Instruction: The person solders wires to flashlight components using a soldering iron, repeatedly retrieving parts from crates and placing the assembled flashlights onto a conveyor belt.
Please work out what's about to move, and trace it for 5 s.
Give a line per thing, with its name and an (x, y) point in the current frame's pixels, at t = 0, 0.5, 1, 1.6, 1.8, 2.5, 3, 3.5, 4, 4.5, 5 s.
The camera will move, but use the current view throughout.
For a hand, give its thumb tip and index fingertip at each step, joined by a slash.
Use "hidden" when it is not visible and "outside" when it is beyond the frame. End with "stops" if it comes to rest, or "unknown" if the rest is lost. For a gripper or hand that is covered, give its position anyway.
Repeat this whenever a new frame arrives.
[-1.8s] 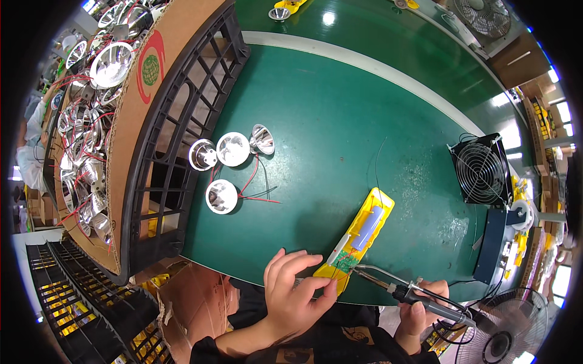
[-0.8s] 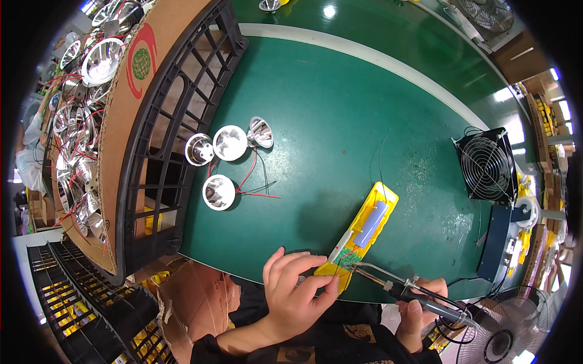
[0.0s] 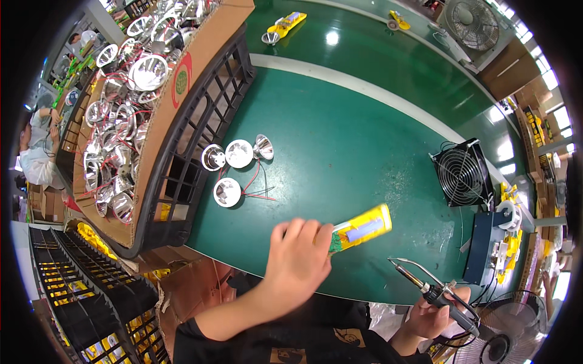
soldering iron: (439, 298) (451, 293) (437, 268) (407, 243) (399, 242) (396, 244) (393, 245) (393, 243) (393, 244) (405, 244) (417, 257)
yellow flashlight housing with battery and circuit board: (353, 232) (319, 250) (314, 240) (318, 242) (319, 242) (321, 242) (321, 242) (320, 242) (319, 241) (319, 242) (313, 245)
silver reflector cup with wires: hidden (356, 184) (352, 196) stops
left hand: (325, 256)/(328, 229) (328, 239)/(341, 238) (316, 258)/(316, 247) (318, 260)/(311, 257) (318, 260)/(311, 255) (315, 259)/(312, 252) (315, 259)/(312, 252) (316, 258)/(314, 247) (317, 258)/(315, 247) (316, 257)/(314, 248) (295, 264)/(296, 236)
right hand: (449, 308)/(445, 297) (455, 301)/(459, 290) (441, 272)/(443, 257) (402, 245)/(409, 234) (397, 244)/(403, 234) (398, 246)/(405, 235) (395, 247)/(401, 237) (393, 245)/(402, 235) (393, 247)/(400, 237) (408, 246)/(415, 235) (419, 260)/(424, 246)

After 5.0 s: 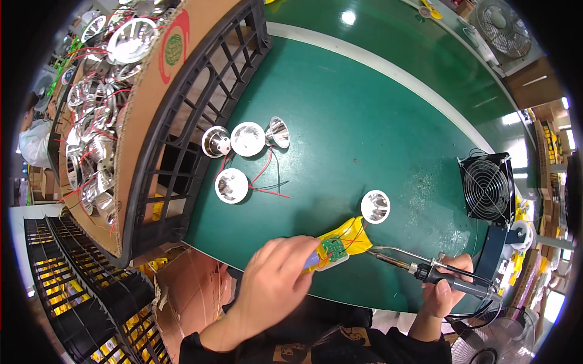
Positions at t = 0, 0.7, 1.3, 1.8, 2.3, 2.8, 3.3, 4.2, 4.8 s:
soldering iron: (437, 277) (434, 285) (430, 284) (417, 286) (407, 285) (405, 285) (404, 285) (425, 289) (433, 290)
yellow flashlight housing with battery and circuit board: (328, 251) (302, 255) (302, 255) (304, 257) (304, 255) (305, 254) (303, 254) (307, 257) (312, 263)
left hand: (306, 270)/(311, 241) (252, 299)/(261, 297) (276, 311)/(277, 306) (309, 279)/(313, 278) (310, 278)/(313, 275) (311, 276)/(312, 272) (312, 277)/(311, 272) (306, 276)/(308, 268) (299, 275)/(299, 271)
right hand: (441, 282)/(445, 265) (440, 292)/(443, 275) (434, 290)/(440, 273) (415, 288)/(422, 275) (406, 288)/(410, 274) (404, 288)/(407, 275) (402, 288)/(406, 276) (429, 294)/(432, 278) (437, 292)/(436, 280)

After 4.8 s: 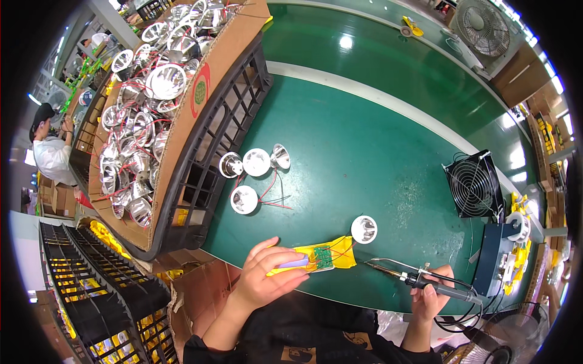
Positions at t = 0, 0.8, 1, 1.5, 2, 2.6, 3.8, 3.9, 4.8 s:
soldering iron: (426, 284) (431, 262) (413, 241) hidden hidden hidden hidden hidden (453, 260)
yellow flashlight housing with battery and circuit board: (310, 258) (356, 31) (350, 10) (312, 8) stops
yellow flashlight housing with battery and circuit board: hidden hidden hidden hidden (106, 351) (106, 351) (93, 327) (81, 325) (377, 235)
silver reflector cup with wires: (364, 229) (374, 37) (353, 6) outside stops
left hand: (302, 276)/(301, 270) (344, 55)/(329, 45) (340, 32)/(327, 24) (352, 94)/(334, 74) (66, 309)/(76, 317) (113, 310)/(102, 303) (85, 307)/(89, 318) (73, 305)/(80, 316) (374, 244)/(379, 244)
right hand: (429, 284)/(430, 276) (436, 267)/(434, 261) (436, 263)/(434, 258) (438, 256)/(439, 253) (422, 246)/(423, 240) (432, 248)/(433, 243) (438, 257)/(437, 255) (437, 256)/(436, 254) (456, 265)/(456, 263)

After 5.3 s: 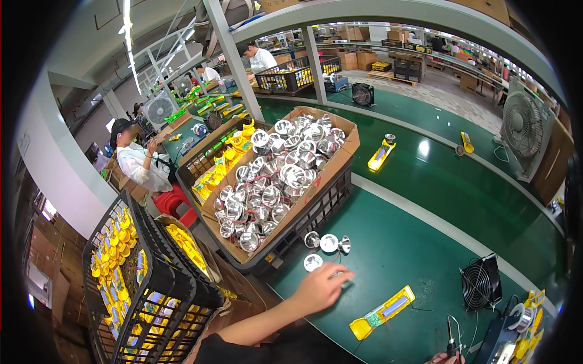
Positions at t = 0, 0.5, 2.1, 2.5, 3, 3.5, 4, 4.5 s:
soldering iron: (453, 348) hidden (445, 350) outside (427, 317) (420, 318) stops
silver reflector cup with wires: (344, 245) (346, 241) (345, 304) (343, 308) (340, 312) (338, 317) stops
left hand: (340, 287)/(350, 279) (342, 261)/(342, 262) (354, 287)/(355, 287) (353, 308)/(353, 306) (356, 327)/(353, 324) stops
right hand: (453, 358)/(454, 355) (454, 351)/(457, 347) (450, 354)/(453, 351) outside (422, 316)/(426, 313) stops

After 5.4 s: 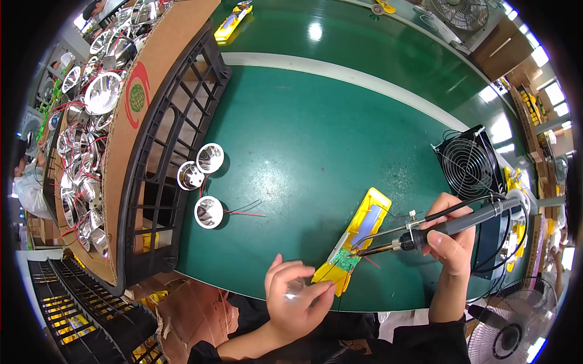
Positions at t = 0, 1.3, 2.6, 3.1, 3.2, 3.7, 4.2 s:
soldering iron: (431, 234) (419, 244) (431, 249) (419, 249) (418, 249) (418, 249) (426, 248)
left hand: (328, 290)/(328, 287) (328, 283)/(326, 283) (328, 277)/(325, 275) stops
right hand: (430, 236)/(429, 226) (417, 250)/(416, 238) (428, 253)/(427, 242) (415, 254)/(415, 244) (413, 254)/(414, 243) (412, 254)/(413, 243) (424, 251)/(425, 241)

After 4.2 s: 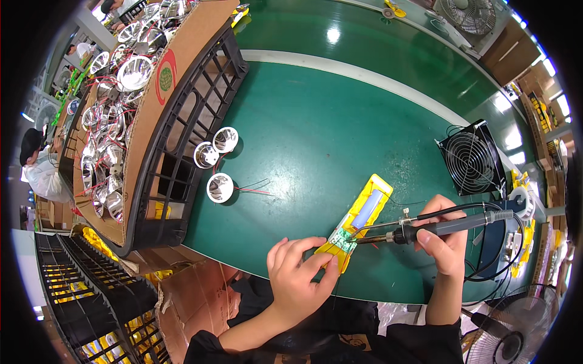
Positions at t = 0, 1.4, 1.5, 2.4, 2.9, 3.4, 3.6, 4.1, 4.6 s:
soldering iron: (424, 231) (464, 205) (464, 206) (455, 206) (450, 206) (407, 226) (397, 228) (392, 228) (389, 227)
yellow flashlight housing with battery and circuit board: (356, 223) (350, 244) (345, 245) (295, 241) (300, 236) (305, 231) stops
silver reflector cup with wires: hidden (284, 191) (313, 172) (342, 184) stops
left hand: (329, 261)/(327, 258) (330, 234)/(344, 220) (327, 234)/(344, 226) (291, 235)/(318, 226) (289, 239)/(287, 228) (302, 243)/(297, 238) stops
right hand: (422, 233)/(423, 224) (465, 201)/(463, 195) (467, 200)/(464, 193) unknown

